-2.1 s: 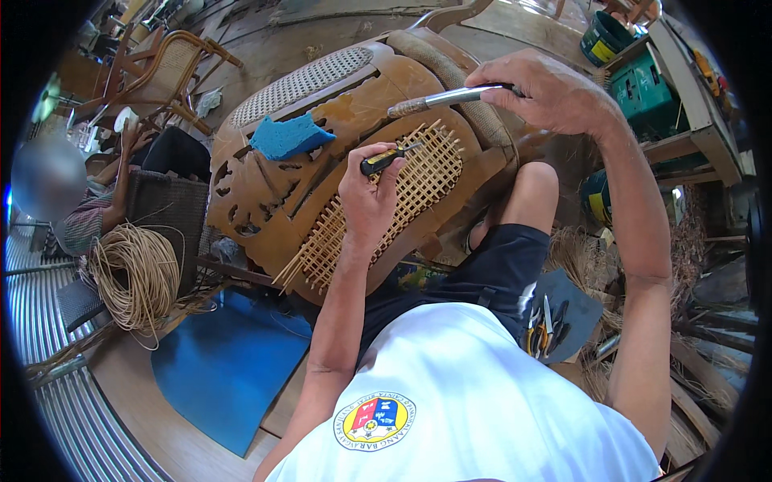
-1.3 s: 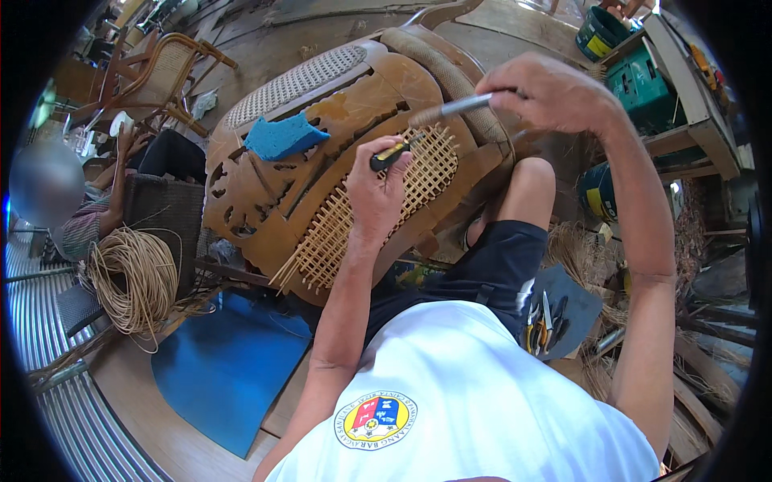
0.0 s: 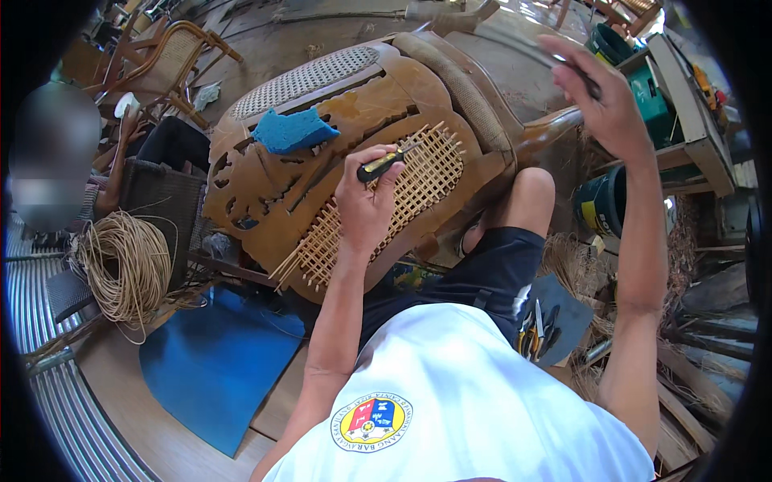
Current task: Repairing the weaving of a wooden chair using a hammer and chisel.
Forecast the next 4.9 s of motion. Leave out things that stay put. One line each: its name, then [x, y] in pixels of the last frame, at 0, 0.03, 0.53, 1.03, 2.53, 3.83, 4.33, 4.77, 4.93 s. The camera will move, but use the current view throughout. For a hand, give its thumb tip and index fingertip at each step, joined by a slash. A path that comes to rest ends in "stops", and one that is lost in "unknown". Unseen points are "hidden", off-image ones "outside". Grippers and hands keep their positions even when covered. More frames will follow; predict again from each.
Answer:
black and yellow screwdriver: [385, 164] [386, 165] [357, 187] [305, 266] [357, 205] [340, 210] [353, 208] [344, 214] [342, 214]
metal hammer with wrapped neck: [545, 55] [548, 50] [546, 161] [547, 157] [417, 128] [444, 109] [429, 131] [423, 118] [411, 149]
left hand: [397, 163]/[380, 153] [399, 165]/[383, 154] [366, 192]/[348, 183] [313, 270]/[294, 264] [370, 206]/[356, 198] [356, 211]/[337, 203] [366, 209]/[350, 200] [359, 214]/[342, 205] [358, 216]/[341, 206]
right hand: [556, 77]/[540, 52] [567, 78]/[552, 51] [549, 187]/[550, 173] [539, 188]/[541, 173] [456, 126]/[439, 115] [487, 113]/[472, 103] [469, 123]/[453, 112] [460, 112]/[447, 104] [451, 135]/[436, 126]

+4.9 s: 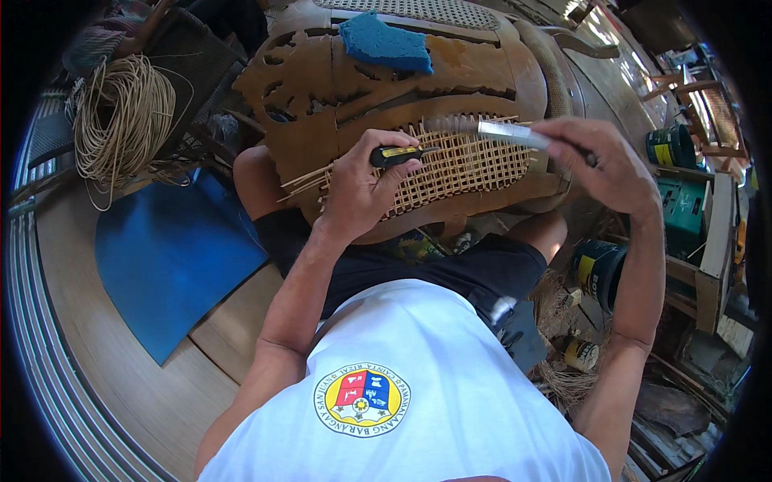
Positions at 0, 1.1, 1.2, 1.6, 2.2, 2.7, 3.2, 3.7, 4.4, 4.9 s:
black and yellow screwdriver: [402, 154] [370, 156] [365, 154] [358, 157] [359, 162] [338, 168] [345, 160] [411, 218] [438, 207] [444, 213]
metal hammer with wrapped neck: [510, 133] [503, 137] [507, 105] [508, 110] [482, 143] [482, 122] [471, 139] [534, 192] [466, 162] [475, 166]
left hand: [417, 165]/[404, 146] [389, 164]/[377, 146] [382, 161]/[369, 145] [376, 166]/[364, 148] [376, 172]/[362, 153] [357, 177]/[344, 157] [363, 171]/[351, 151] [414, 211]/[408, 194] [449, 217]/[444, 196] [457, 226]/[451, 205]
right hand: [558, 146]/[544, 128] [548, 140]/[532, 120] [555, 127]/[540, 106] [553, 129]/[539, 111] [529, 146]/[516, 127] [527, 136]/[514, 119] [525, 141]/[509, 124] [520, 235]/[529, 211] [450, 209]/[456, 187] [449, 210]/[458, 189]

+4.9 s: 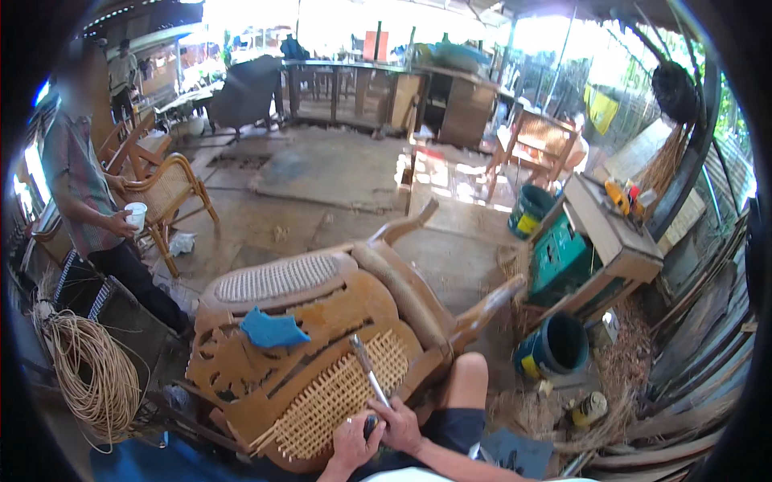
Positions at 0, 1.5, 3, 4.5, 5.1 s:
black and yellow screwdriver: [370, 423] [373, 422] [365, 423] [364, 424] [379, 455]
metal hammer with wrapped neck: [374, 380] [373, 376] [434, 290] [455, 305] [468, 322]
left hand: [384, 426]/[372, 416] [386, 425]/[373, 414] [377, 425]/[365, 415] [378, 425]/[366, 414] [386, 463]/[383, 446]
right hand: [375, 418]/[371, 402] [374, 422]/[372, 399] [429, 324]/[442, 300] [453, 329]/[461, 312] [470, 337]/[473, 321]

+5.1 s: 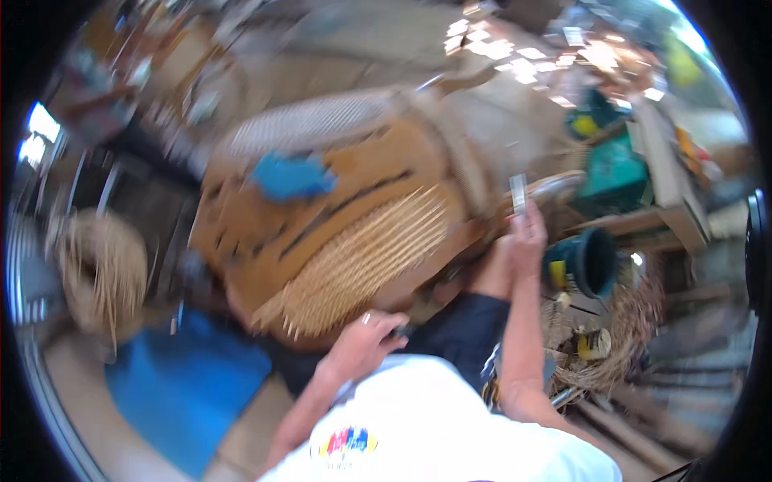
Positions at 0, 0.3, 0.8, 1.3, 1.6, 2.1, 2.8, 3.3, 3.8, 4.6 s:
black and yellow screwdriver: [397, 333] [342, 341] [264, 302] [280, 294] [268, 298] [262, 304] [267, 304] [264, 302] [252, 312] [248, 320]
metal hammer with wrapped neck: [520, 199] [533, 178] [449, 212] [386, 247] [372, 239] [367, 228] [359, 231] [357, 267] [356, 263] [340, 274]
left hand: [402, 344]/[403, 322] [362, 351]/[351, 332] [252, 311]/[239, 299] [279, 301]/[262, 288] [268, 305]/[254, 292] [267, 310]/[250, 295] [275, 308]/[256, 295] [272, 309]/[256, 294] [260, 315]/[242, 300] [251, 325]/[236, 312]
right hand: [519, 217]/[525, 200] [531, 206]/[537, 189] [482, 247]/[474, 225] [425, 267]/[414, 246] [413, 257]/[399, 236] [407, 241]/[394, 224] [401, 243]/[386, 223] [395, 261]/[378, 246] [394, 258]/[376, 247] [380, 265]/[362, 253]

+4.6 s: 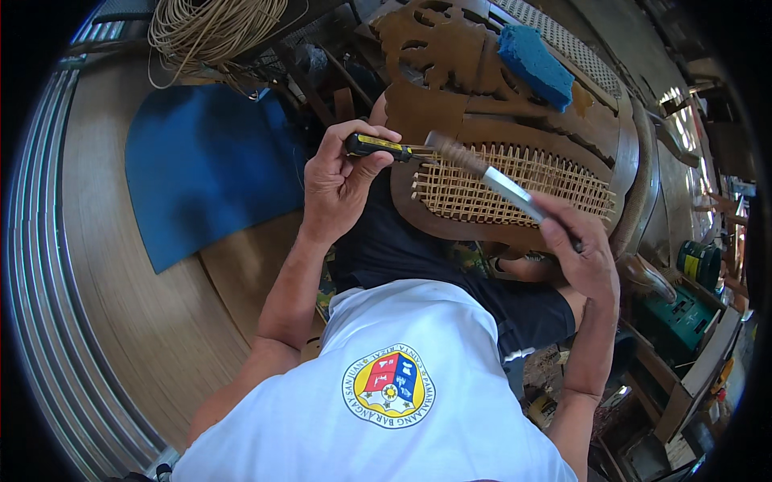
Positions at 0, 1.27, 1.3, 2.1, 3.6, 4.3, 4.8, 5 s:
black and yellow screwdriver: [386, 148] [444, 156] [444, 154] [468, 155] [423, 152] [425, 152] [416, 156] [420, 156]
metal hammer with wrapped neck: [507, 187] [561, 186] [549, 198] [579, 188] [576, 196] [574, 175] [556, 184] [547, 167]
left hand: [387, 157]/[377, 130] [442, 159]/[431, 135] [441, 159]/[431, 135] [471, 165]/[463, 137] [427, 161]/[414, 132] [426, 163]/[415, 134] stops
right hand: [551, 216]/[543, 190] [593, 223]/[589, 198] [583, 227]/[578, 204] [604, 226]/[602, 203] [605, 234]/[600, 208] [606, 217]/[598, 191] [590, 219]/[582, 195] [581, 206]/[572, 183]

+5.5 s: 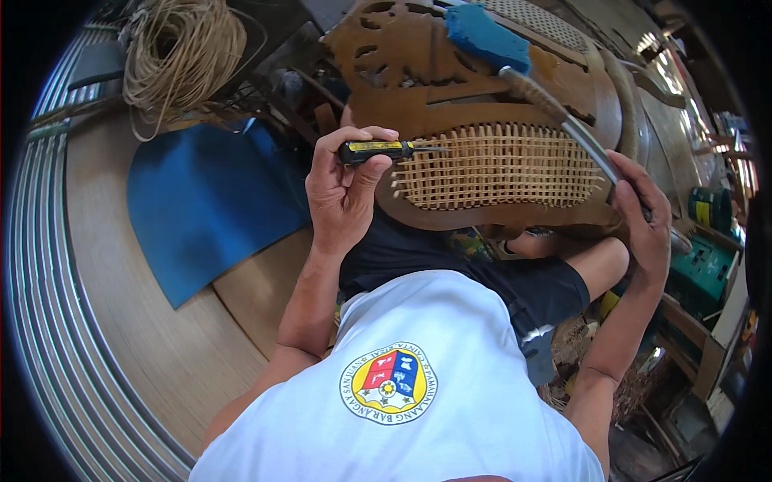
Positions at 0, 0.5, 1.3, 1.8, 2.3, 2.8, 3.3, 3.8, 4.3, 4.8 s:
black and yellow screwdriver: [385, 149] [448, 146] [465, 155] [486, 150] [483, 149] [506, 150] [507, 164] [510, 170] [498, 153] [506, 163]
metal hammer with wrapped neck: [584, 137] [627, 194] [575, 167] [611, 161] [608, 160] [617, 170] [602, 215] [576, 221] [608, 215] [597, 182]
left hand: [384, 163]/[367, 135] [452, 159]/[442, 128] [469, 167]/[458, 138] [486, 161]/[477, 134] [481, 162]/[471, 133] [507, 164]/[499, 134] [507, 176]/[501, 149] [515, 184]/[508, 156] [502, 168]/[492, 140] [507, 177]/[500, 148]
right hand: [617, 185]/[609, 157] [648, 240]/[647, 215] [600, 206]/[595, 182] [634, 204]/[628, 179] [630, 202]/[626, 177] [638, 206]/[636, 181] [628, 239]/[621, 220] [603, 249]/[595, 230] [630, 244]/[625, 224] [624, 214]/[618, 194]

